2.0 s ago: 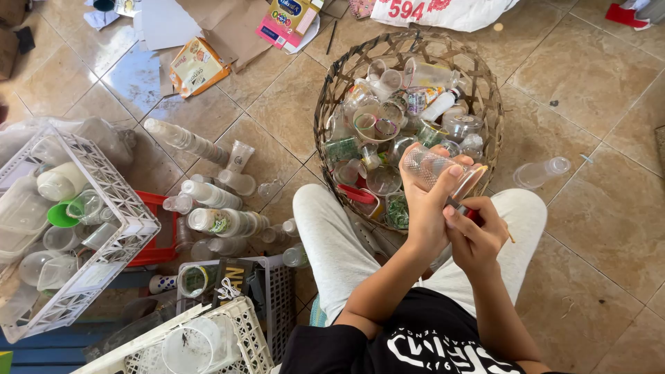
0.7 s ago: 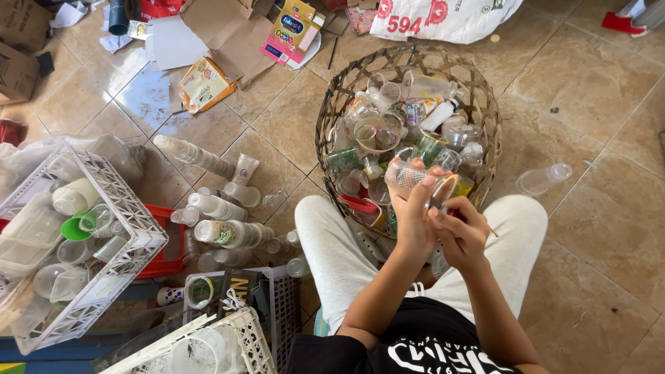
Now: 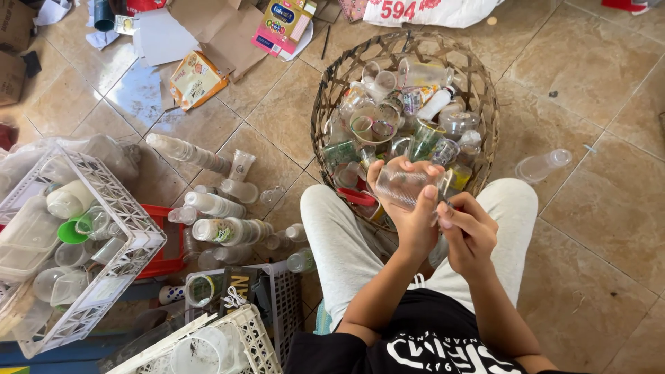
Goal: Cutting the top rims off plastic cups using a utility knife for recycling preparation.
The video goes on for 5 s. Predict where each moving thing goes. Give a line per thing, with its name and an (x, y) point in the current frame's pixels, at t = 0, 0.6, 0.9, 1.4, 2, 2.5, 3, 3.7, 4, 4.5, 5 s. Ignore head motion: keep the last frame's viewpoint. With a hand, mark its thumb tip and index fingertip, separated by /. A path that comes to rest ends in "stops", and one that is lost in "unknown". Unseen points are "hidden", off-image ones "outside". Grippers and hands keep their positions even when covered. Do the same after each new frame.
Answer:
clear plastic cup with orange rim: (412, 187) (412, 201) (398, 186) (388, 189) (384, 188) (394, 191) (394, 203) (393, 196) (391, 199) (407, 211) (409, 212)
red utility knife: (453, 211) (463, 225) (453, 220) (445, 209) (440, 217) (443, 202) (446, 209) (445, 212) (444, 220) (457, 211) (455, 224)
left hand: (438, 187)/(382, 162) (441, 210)/(381, 169) (400, 187)/(364, 157) (394, 169)/(350, 166) (389, 171)/(348, 168) (401, 173)/(359, 170) (401, 185)/(361, 178) (397, 183)/(356, 174) (397, 187)/(356, 176) (416, 196)/(374, 182) (416, 201)/(378, 183)
right hand: (442, 216)/(429, 209) (450, 231)/(443, 236) (432, 224)/(427, 224) (426, 210)/(419, 206) (425, 217)/(410, 219) (429, 208)/(415, 202) (435, 217)/(422, 212) (429, 220)/(418, 219) (430, 228)/(417, 229) (453, 220)/(440, 221) (455, 233)/(444, 236)

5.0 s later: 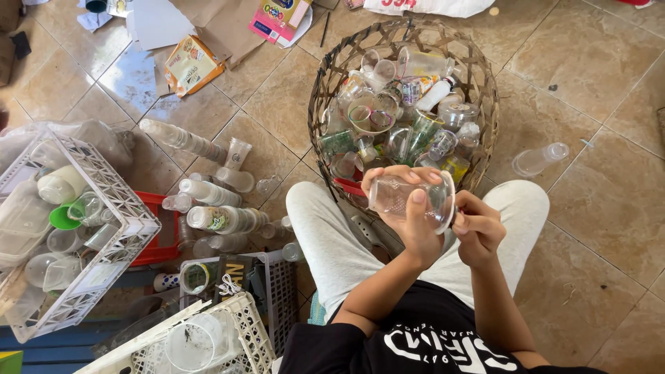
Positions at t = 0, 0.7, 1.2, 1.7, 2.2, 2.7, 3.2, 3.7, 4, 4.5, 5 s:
clear plastic cup with orange rim: (412, 199) (426, 208) (434, 214) (440, 222) (450, 227) (413, 188) (399, 180) (398, 181) (407, 178) (412, 172) (411, 179)
red utility knife: (458, 213) (474, 220) (481, 217) (482, 218) (480, 205) (457, 213) (448, 213) (446, 212) (452, 206) (440, 206) (444, 201)
left hand: (420, 189)/(380, 169) (442, 208)/(401, 179) (455, 216)/(408, 194) (465, 229)/(419, 203) (474, 234)/(433, 210) (429, 191)/(382, 160) (412, 163)/(370, 150) (406, 163)/(369, 153) (417, 162)/(390, 145) (411, 157)/(395, 145) (413, 165)/(397, 147)
right hand: (457, 222)/(446, 225) (472, 230)/(466, 233) (481, 230)/(484, 232) (489, 229)/(483, 234) (475, 220)/(481, 209) (456, 224)/(450, 217) (430, 218)/(444, 193) (428, 218)/(426, 208) (435, 196)/(436, 196) (423, 206)/(420, 197) (431, 195)/(436, 199)

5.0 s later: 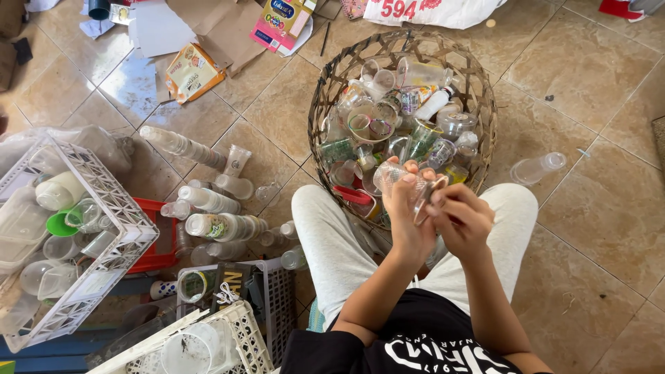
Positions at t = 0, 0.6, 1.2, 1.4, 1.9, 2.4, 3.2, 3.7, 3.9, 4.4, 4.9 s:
clear plastic cup with orange rim: (409, 187) (390, 190) (387, 200) (390, 200) (396, 203) (391, 200) (391, 207) (392, 208) (388, 205) (372, 171) (388, 170)
red utility knife: (442, 209) (440, 215) (435, 224) (437, 226) (444, 228) (454, 224) (449, 225) (451, 221) (460, 208) (471, 200) (472, 198)
left hand: (411, 173)/(396, 155) (406, 172)/(358, 165) (400, 186)/(354, 174) (403, 189)/(359, 175) (410, 194)/(364, 178) (404, 189)/(359, 173) (408, 193)/(358, 187) (409, 196)/(360, 189) (402, 195)/(355, 186) (354, 152)/(362, 144) (368, 152)/(375, 136)
right hand: (429, 203)/(434, 207) (436, 222)/(432, 215) (437, 231)/(433, 205) (437, 235)/(429, 214) (447, 237)/(441, 204) (451, 230)/(441, 212) (443, 231)/(432, 212) (444, 224)/(434, 206) (454, 211)/(444, 192) (444, 193)/(448, 190) (447, 189)/(452, 193)

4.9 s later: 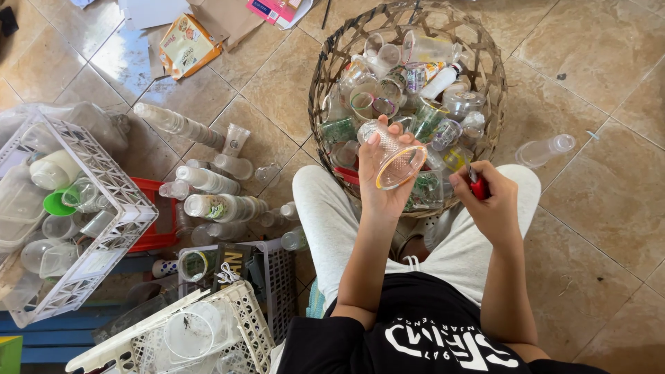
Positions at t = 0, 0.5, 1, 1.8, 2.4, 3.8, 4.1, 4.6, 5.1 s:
clear plastic cup with orange rim: (392, 155) (389, 150) (394, 138) (391, 180) (387, 183) (285, 173) (273, 196) (287, 221) (287, 223)
red utility knife: (478, 185) (488, 185) (446, 189) (426, 204) (425, 206) (441, 218) (457, 226) (459, 240) (457, 239)
left hand: (371, 135)/(379, 119) (374, 131)/(376, 116) (378, 120)/(383, 113) (387, 173)/(381, 165) (381, 170)/(379, 169) (284, 164)/(270, 153) (287, 187)/(269, 174) (296, 221)/(278, 207) (298, 224)/(291, 218)
right hand: (452, 175)/(457, 179) (457, 178)/(460, 176) (439, 164)/(438, 160) (429, 188)/(424, 188) (425, 188)/(422, 188) (437, 196)/(436, 195) (454, 203)/(450, 200) (452, 217)/(447, 216) (449, 215)/(445, 214)

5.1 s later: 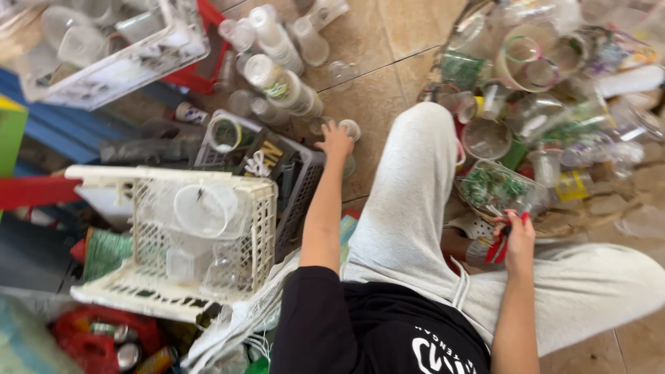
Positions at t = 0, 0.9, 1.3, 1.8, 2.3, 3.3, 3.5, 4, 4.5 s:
red utility knife: (504, 238) (496, 223) (495, 216) (491, 213) (531, 205) outside outside outside outside
clear plastic cup with purple rim: (539, 74) (539, 74) (539, 74) (569, 77) outside outside outside outside outside
left hand: (350, 138)/(346, 129) (481, 81)/(489, 67) (516, 89)/(523, 85) (545, 78)/(554, 77) (624, 124)/(636, 76) (626, 203)/(643, 190) (620, 210)/(660, 188) (641, 214)/outside (610, 156)/(632, 166)
right hand: (514, 212)/(509, 210) (495, 207)/(489, 206) (490, 208)/(484, 207) (485, 202)/(479, 201) (536, 192)/(527, 188) (664, 216)/outside outside outside (649, 217)/outside

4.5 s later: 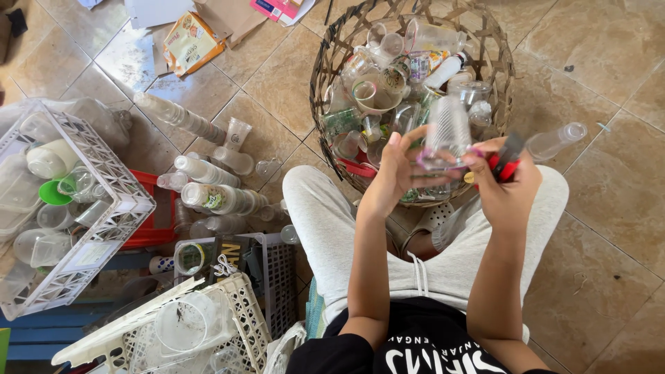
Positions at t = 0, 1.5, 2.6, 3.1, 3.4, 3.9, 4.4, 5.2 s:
red utility knife: (505, 163) (461, 171) (455, 196) (438, 201) (437, 198) (436, 193) stops
clear plastic cup with purple rim: (447, 135) (403, 148) (396, 159) (385, 162) (382, 160) (391, 160) (383, 159) (374, 160)
left hand: (401, 131)/(436, 129) (390, 128)/(379, 115) (380, 158)/(377, 132) (358, 153)/(360, 142) (355, 152)/(356, 141) (371, 150)/(369, 140) (360, 148)/(360, 140) (353, 149)/(353, 140)
right hand: (467, 153)/(481, 149) (440, 177)/(431, 167) (446, 201)/(430, 173) (427, 208)/(411, 187) (424, 207)/(411, 187) (424, 199)/(411, 177) (425, 204)/(414, 174) (419, 199)/(406, 177)

